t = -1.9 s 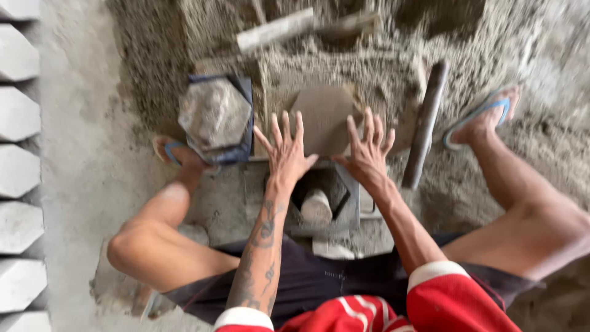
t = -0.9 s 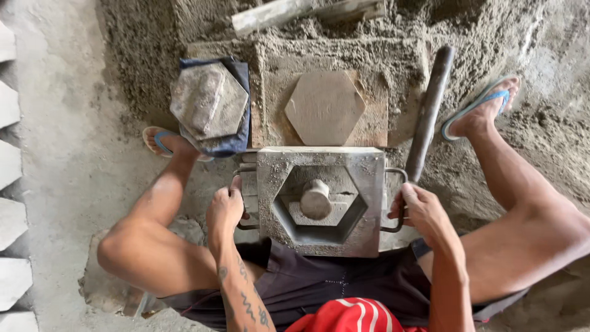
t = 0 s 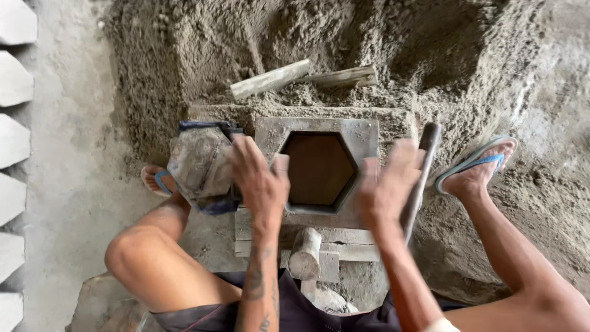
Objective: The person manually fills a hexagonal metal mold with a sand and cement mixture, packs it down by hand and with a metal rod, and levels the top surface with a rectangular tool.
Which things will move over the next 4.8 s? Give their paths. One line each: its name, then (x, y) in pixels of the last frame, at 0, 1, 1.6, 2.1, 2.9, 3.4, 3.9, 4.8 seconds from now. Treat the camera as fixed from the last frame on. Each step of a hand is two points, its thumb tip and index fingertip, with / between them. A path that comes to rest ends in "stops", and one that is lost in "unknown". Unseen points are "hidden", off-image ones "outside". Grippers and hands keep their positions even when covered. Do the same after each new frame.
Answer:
pale wooden paddle: (270, 79) (270, 79) outside (210, 19) (284, 51) (284, 87) (293, 151) (255, 164)
darker wooden paddle: (342, 77) (342, 77) outside (398, 19) (391, 55) (383, 91) (333, 116) (307, 105)
left hand: (280, 157)/(245, 136) (280, 102)/(280, 92) (178, 8)/(171, 8) (216, 36)/(212, 45) (287, 62)/(285, 69) (284, 130)/(273, 98) (291, 164)/(286, 152) (259, 184)/(254, 175)
right hand: (371, 161)/(399, 140) (375, 106)/(377, 83) outside (401, 35)/(396, 26) (353, 79)/(356, 72) (369, 138)/(386, 97) (353, 153)/(343, 142) (324, 109)/(321, 109)

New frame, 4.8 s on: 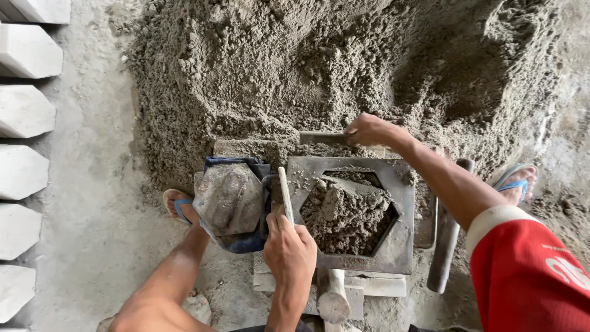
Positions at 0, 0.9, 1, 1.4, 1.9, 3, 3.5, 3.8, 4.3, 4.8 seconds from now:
pale wooden paddle: (287, 203) (344, 200) (303, 200) (332, 193) (350, 183) (290, 193) (330, 181) (287, 202) (330, 191) (333, 192)
darker wooden paddle: (332, 138) (379, 158) (362, 169) (372, 203) (366, 229) hidden (370, 167) (353, 181) (378, 209) (359, 242)
left hand: (291, 225)/(286, 214) (331, 220)/(333, 203) (310, 226)/(310, 214) (343, 218)/(331, 201) (330, 201)/(344, 185) (292, 213)/(288, 204) (329, 199)/(326, 188) (295, 231)/(285, 211) (336, 216)/(331, 205) (333, 190)/(350, 184)
right hand: (350, 142)/(346, 142) (402, 183)/(393, 177) (385, 180)/(373, 173) (382, 238)/(378, 219) (387, 224)/(390, 217) (365, 117)/(352, 114) (394, 203)/(385, 192) (379, 188)/(362, 176) (399, 246)/(388, 229) (386, 231)/(376, 226)

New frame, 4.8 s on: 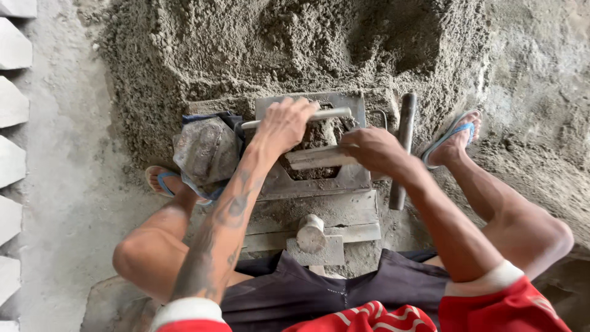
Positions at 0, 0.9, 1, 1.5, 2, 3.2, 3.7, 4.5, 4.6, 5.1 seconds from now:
pale wooden paddle: (297, 118) (265, 129) (263, 129) (262, 133) (260, 132) (266, 81) stops
darker wooden paddle: (323, 158) (341, 106) (365, 75) (319, 118) (313, 101) (330, 71) stops
left hand: (296, 116)/(311, 112) (272, 145)/(263, 133) (271, 145)/(265, 133) (267, 146)/(261, 138) (264, 150)/(261, 141) (262, 133)/(262, 112) (273, 160)/(262, 139) (277, 161)/(261, 140) (277, 161)/(261, 139) (297, 144)/(302, 121)
right hand: (346, 150)/(339, 149) (357, 127)/(356, 126) (384, 105)/(372, 106) (345, 120)/(344, 121) (346, 97)/(332, 107) (378, 127)/(372, 114) (366, 149)/(366, 130) (369, 142)/(366, 125) (368, 142)/(366, 125) (358, 134)/(349, 134)

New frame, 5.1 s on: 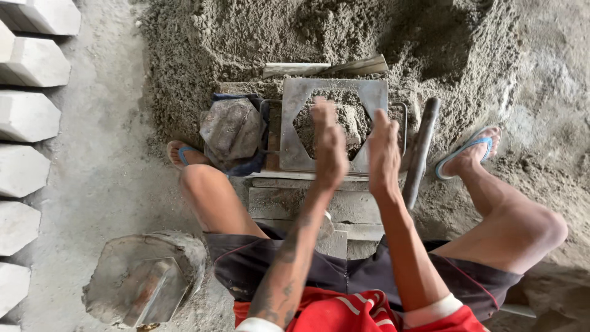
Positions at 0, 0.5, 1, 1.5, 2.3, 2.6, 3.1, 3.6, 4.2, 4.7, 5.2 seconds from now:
hexagonal press plate with reddish wooden handle: (150, 291) (150, 291) (150, 291) (151, 288) (186, 187) (331, 113) (337, 123) stops
dark metal rod: (419, 154) (419, 154) (419, 154) (419, 154) (419, 154) (419, 154) (419, 154) (419, 154) (431, 154) (367, 142) (341, 133)
left hand: (327, 120)/(332, 103) (383, 139)/(387, 105) (244, 127)/(235, 101) (156, 296)/(139, 294) (202, 199)/(182, 185) (334, 128)/(328, 104) (342, 135)/(347, 112) (340, 121)/(337, 121) (348, 135)/(339, 117) (347, 140)/(340, 115) (320, 149)/(316, 98)
right hand: (385, 120)/(374, 122) (383, 127)/(383, 93) (198, 170)/(189, 150) (173, 285)/(147, 274) (193, 193)/(187, 177) (343, 119)/(333, 102) (357, 105)/(361, 125) (352, 107)/(354, 122) (421, 158)/(420, 172) (354, 173)/(360, 193) (345, 127)/(340, 158)

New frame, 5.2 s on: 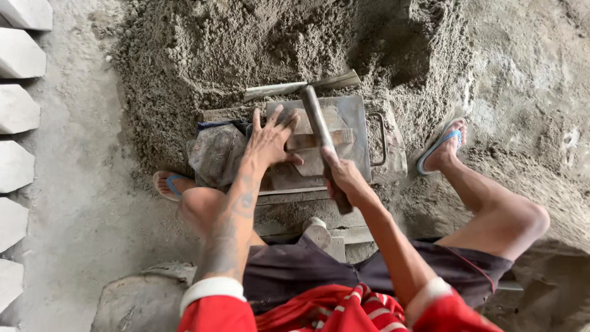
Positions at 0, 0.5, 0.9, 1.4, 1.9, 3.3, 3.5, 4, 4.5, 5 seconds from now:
dark metal rod: (326, 149) (326, 125) (349, 123) (346, 172) (346, 197) (382, 162) (379, 162) (373, 160) stops
left hand: (308, 164)/(298, 117) (303, 172)/(297, 119) (301, 173)/(296, 121) (301, 171)/(297, 120) (298, 170)/(297, 120) (308, 168)/(298, 120) (310, 167)/(298, 121) (309, 165)/(297, 120) (307, 163)/(295, 119) (305, 149)/(302, 137)
right hand: (330, 144)/(329, 172) (321, 159)/(316, 186) (350, 165)/(340, 191) (347, 172)/(345, 204) (347, 193)/(345, 229) (385, 161)/(374, 189) (383, 162)/(375, 186) (380, 154)/(381, 168) (381, 150)/(383, 153) (333, 148)/(327, 134)

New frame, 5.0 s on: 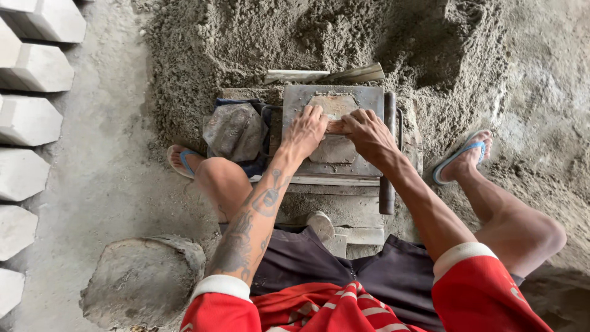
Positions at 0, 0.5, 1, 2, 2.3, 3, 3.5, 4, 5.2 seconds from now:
hexagonal press plate with reddish wooden handle: (333, 127) (271, 115) (126, 286) (151, 281) stops
flat rectangular metal scraper: (516, 309) (516, 309) (516, 309) (516, 309) (516, 309) (479, 308) outside (384, 100) (298, 149)
left hand: (321, 135)/(320, 122) (265, 126)/(256, 114) (139, 293)/(121, 292) (381, 178)/(380, 152) outside (480, 309)/(461, 290) outside (266, 117)/(274, 117) (258, 105)/(265, 109)
right hand: (350, 135)/(345, 120) (295, 124)/(283, 99) (141, 273)/(133, 268) (390, 169)/(374, 152) (541, 275)/(522, 253) (463, 308)/(452, 308) outside (382, 91)/(387, 94) (297, 139)/(302, 144)

